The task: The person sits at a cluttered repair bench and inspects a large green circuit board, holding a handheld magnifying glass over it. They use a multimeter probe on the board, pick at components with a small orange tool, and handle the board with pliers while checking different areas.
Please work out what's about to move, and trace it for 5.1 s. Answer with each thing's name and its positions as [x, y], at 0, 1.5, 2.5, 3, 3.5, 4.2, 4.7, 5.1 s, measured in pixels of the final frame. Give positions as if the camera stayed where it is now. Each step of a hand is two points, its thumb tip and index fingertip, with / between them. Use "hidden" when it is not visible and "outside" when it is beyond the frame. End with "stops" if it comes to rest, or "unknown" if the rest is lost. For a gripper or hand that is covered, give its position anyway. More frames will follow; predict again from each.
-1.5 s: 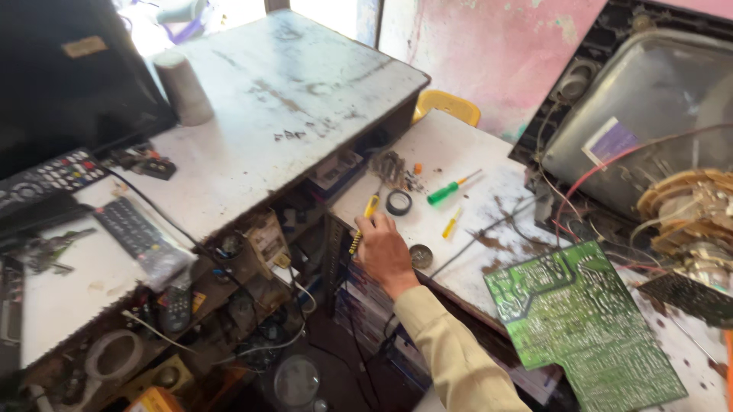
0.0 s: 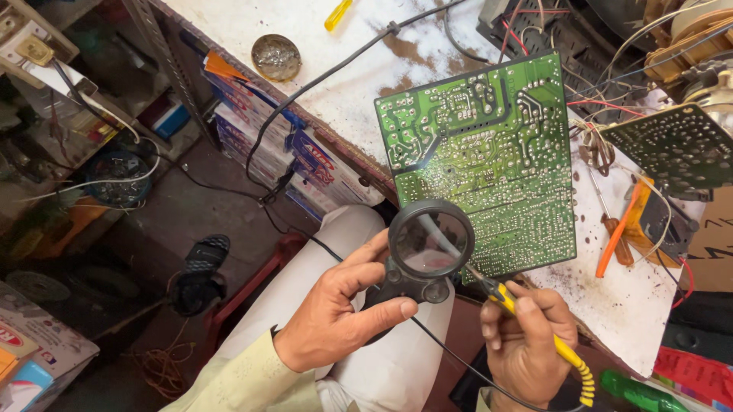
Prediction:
yellow soldering iron: [506, 300] [506, 293] [516, 288] [509, 290] [527, 295] [630, 383] [531, 340] [491, 305]
black handheld magnifying glass: [415, 278] [415, 280] [414, 283] [416, 284] [416, 284] [367, 283] [412, 287] [411, 287]
left hand: [411, 313]/[416, 291] [410, 314]/[421, 289] [410, 316]/[420, 288] [410, 317]/[420, 289] [409, 316]/[419, 288] [384, 304]/[394, 280] [407, 318]/[418, 290] [408, 320]/[420, 293]
right hand: [530, 303]/[516, 290] [528, 308]/[516, 286] [538, 305]/[526, 286] [533, 306]/[519, 288] [560, 316]/[545, 298] [649, 400]/[645, 384] [561, 362]/[550, 341] [515, 318]/[502, 296]

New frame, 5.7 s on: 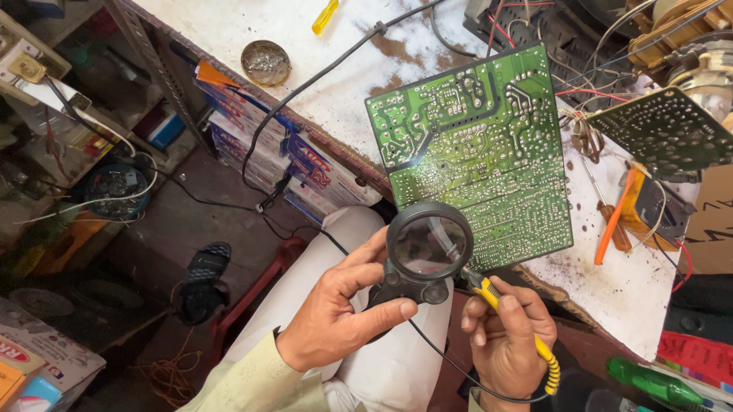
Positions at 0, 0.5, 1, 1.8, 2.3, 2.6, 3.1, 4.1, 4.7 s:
yellow soldering iron: [488, 292] [488, 293] [491, 295] [496, 284] [499, 285] [501, 286] [534, 301] [681, 387] [662, 370]
black handheld magnifying glass: [413, 282] [413, 281] [413, 282] [413, 281] [413, 281] [413, 281] [360, 262] [386, 252] [334, 240]
left hand: [411, 314]/[418, 287] [410, 314]/[418, 286] [410, 315]/[416, 288] [409, 314]/[415, 289] [410, 314]/[417, 288] [410, 312]/[415, 287] [363, 290]/[374, 267] [384, 283]/[393, 260] [341, 262]/[354, 237]
right hand: [511, 302]/[496, 283] [513, 303]/[498, 285] [515, 304]/[501, 286] [522, 291]/[505, 275] [524, 291]/[509, 275] [528, 293]/[512, 277] [567, 353]/[536, 307] [709, 411]/[692, 387] [673, 381]/[671, 363]

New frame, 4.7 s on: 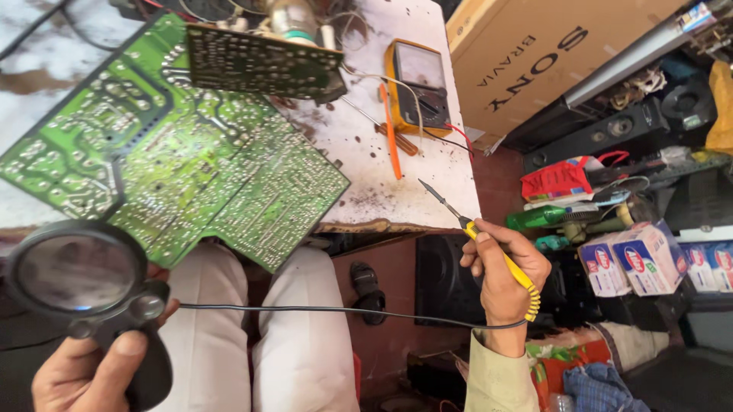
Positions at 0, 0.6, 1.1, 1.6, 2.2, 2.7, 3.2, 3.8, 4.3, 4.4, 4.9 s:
yellow soldering iron: [475, 232] [467, 231] [467, 232] [478, 239] [405, 242] [342, 244] [326, 243] [326, 243] [336, 240] [341, 237] [436, 238]
black handheld magnifying glass: [112, 317] [112, 320] [117, 325] [127, 325] [117, 335] [125, 322] [108, 326] [109, 328] [99, 331] [97, 331] [106, 334]
left hand: [137, 332]/[140, 297] [126, 335]/[128, 293] [140, 339]/[130, 296] [147, 344]/[137, 302] [174, 332]/[177, 320] [188, 334]/[192, 309] [183, 341]/[186, 307] [185, 342]/[185, 307] [180, 343]/[183, 308] [178, 343]/[183, 308] [180, 344]/[188, 314]
right hand: [484, 236]/[479, 223] [476, 237]/[471, 224] [477, 236]/[472, 223] [488, 243]/[483, 229] [364, 183]/[359, 172] [364, 245]/[346, 234] [347, 242]/[330, 230] [346, 241]/[329, 230] [357, 238]/[339, 227] [362, 235]/[344, 228] [456, 235]/[434, 249]

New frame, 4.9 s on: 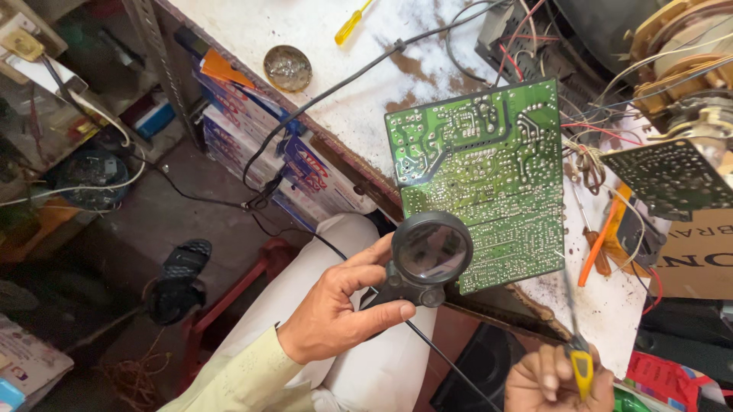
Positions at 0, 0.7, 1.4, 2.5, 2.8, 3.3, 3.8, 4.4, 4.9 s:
yellow soldering iron: [582, 366] [598, 383] [452, 289] [670, 262] [711, 272] [672, 279] [681, 290] [669, 299] [671, 301]
black handheld magnifying glass: [413, 285] [389, 278] [396, 24] [384, 44] stops
large green circuit board: [483, 185] [483, 185] [483, 185] [599, 135] [622, 137] [597, 146] [599, 150] [597, 157] [598, 159]
left hand: [409, 315]/[414, 294] [384, 299]/[386, 286] [411, 56]/[384, 36] [547, 241]/[572, 209] [584, 237]/[583, 196] [580, 221]/[594, 200] [594, 232]/[607, 211] [596, 243]/[606, 219] [595, 241]/[606, 220]
right hand: [605, 378]/[575, 374] [622, 405]/[595, 389] [420, 284]/[435, 282] [587, 247]/[629, 264] [621, 256]/[673, 275] [595, 265]/[644, 286] [602, 275]/[653, 299] [597, 284]/[645, 310] [600, 281]/[646, 312]

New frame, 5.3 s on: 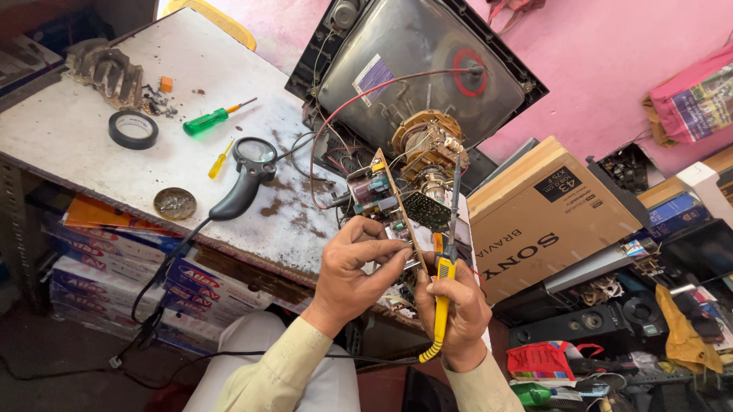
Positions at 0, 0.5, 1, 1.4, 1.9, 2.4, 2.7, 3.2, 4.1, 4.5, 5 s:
yellow soldering iron: [444, 271] [441, 271] [440, 271] [404, 281] [349, 285] [335, 289] [337, 290] [352, 290] [447, 282] [441, 284] [399, 305]
large green circuit board: [395, 213] [393, 213] [391, 213] [363, 218] [343, 239] [338, 244] [338, 245] [343, 242] [397, 225] [387, 226] [363, 242]
left hand: [404, 256]/[404, 243] [402, 257]/[402, 244] [398, 257]/[401, 244] [364, 272]/[366, 261] [303, 289]/[307, 277] [291, 300]/[295, 290] [291, 301]/[294, 293] [306, 301]/[302, 292] [404, 272]/[404, 268] [398, 271]/[397, 268] [349, 292]/[352, 288]
right hand: [417, 276]/[437, 281] [413, 275]/[432, 280] [411, 275]/[432, 280] [378, 284]/[398, 289] [323, 298]/[343, 294] [309, 306]/[328, 297] [309, 306]/[329, 297] [321, 304]/[345, 299] [419, 287]/[442, 290] [412, 289]/[435, 292] [372, 311]/[390, 314]

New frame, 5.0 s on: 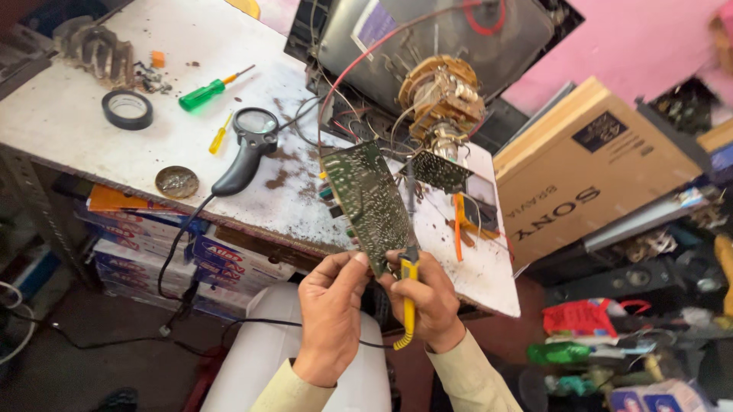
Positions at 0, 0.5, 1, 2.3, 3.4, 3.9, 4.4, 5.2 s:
yellow soldering iron: [409, 270] [421, 270] [387, 256] [280, 321] [161, 221] [82, 154] stops
orange toothbrush: [457, 229] [457, 229] [457, 229] [457, 229] [457, 229] [464, 222] [369, 282] [367, 293]
left hand: [359, 259]/[362, 255] [321, 274]/[329, 263] [323, 285]/[318, 262] [285, 346]/[275, 325] unknown
right hand: [384, 277]/[401, 279] [361, 293]/[376, 289] [346, 281]/[363, 268] [254, 335]/[258, 303] [509, 314]/[513, 310] [463, 239]/[468, 237] [375, 298]/[373, 282] [369, 298]/[366, 286]

